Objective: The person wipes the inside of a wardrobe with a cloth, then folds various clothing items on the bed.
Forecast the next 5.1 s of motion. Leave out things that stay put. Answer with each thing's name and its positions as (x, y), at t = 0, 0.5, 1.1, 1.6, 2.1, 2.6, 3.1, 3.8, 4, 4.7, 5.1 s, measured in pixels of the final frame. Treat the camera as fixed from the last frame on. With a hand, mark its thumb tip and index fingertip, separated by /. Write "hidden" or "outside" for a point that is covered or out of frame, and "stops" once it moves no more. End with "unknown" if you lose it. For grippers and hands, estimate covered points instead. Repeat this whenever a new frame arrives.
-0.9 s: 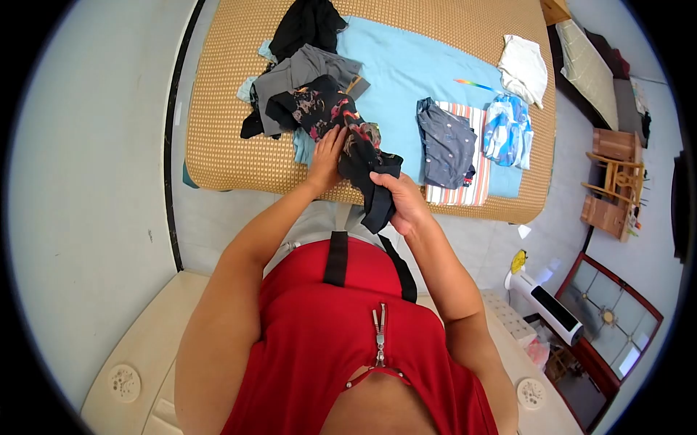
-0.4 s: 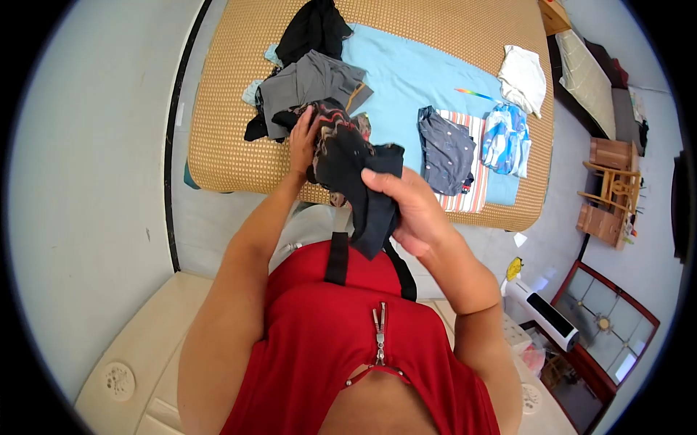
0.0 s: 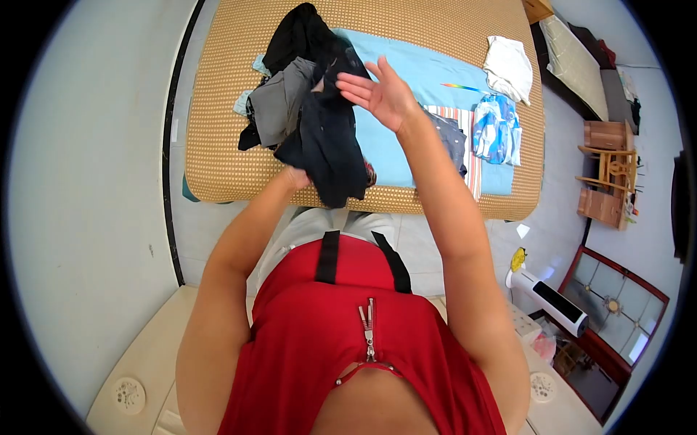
black shirt with colorful print: (329, 130) (334, 165) (340, 158) (342, 161) (334, 152) (329, 152) (342, 165) (346, 146) (344, 145) (343, 182) (338, 177)
left hand: (325, 131)/(345, 130) (323, 150)/(341, 153) (312, 148)/(321, 146) (320, 147)/(329, 149) (282, 128)/(294, 123) (299, 123)/(312, 122) (324, 160)/(341, 167) (299, 130)/(307, 128) (295, 119)/(304, 115) (319, 159)/(318, 154) (321, 168)/(314, 150)
right hand: (385, 56)/(366, 64) (363, 160)/(345, 170) (375, 149)/(373, 145) (375, 157)/(366, 148) (394, 160)/(384, 148) (361, 167)/(350, 173) (374, 159)/(366, 158) (423, 156)/(413, 153) (426, 157)/(417, 154) (397, 184)/(394, 172) (375, 203)/(377, 186)

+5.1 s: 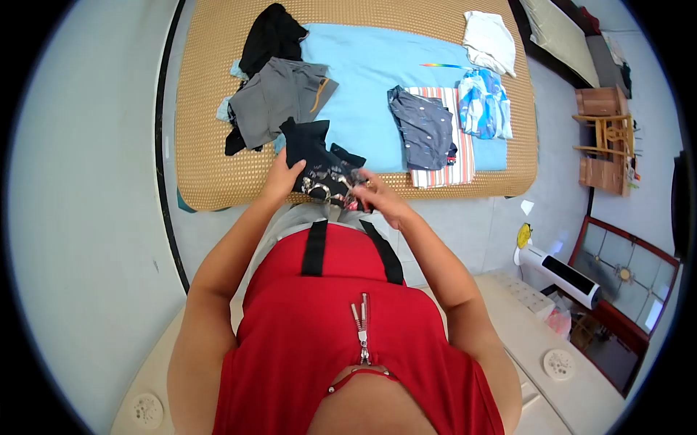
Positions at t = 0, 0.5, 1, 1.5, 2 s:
black shirt with colorful print: (323, 170) (336, 175) (418, 63) (418, 126) (418, 126)
left hand: (301, 161)/(293, 145) (304, 147)/(298, 134) (393, 61)/(386, 45) (340, 155)/(334, 152) (284, 130)/(274, 131)
right hand: (357, 189)/(360, 173) (382, 169)/(382, 152) (488, 99)/(489, 80) (447, 191)/(447, 188) (375, 196)/(374, 190)

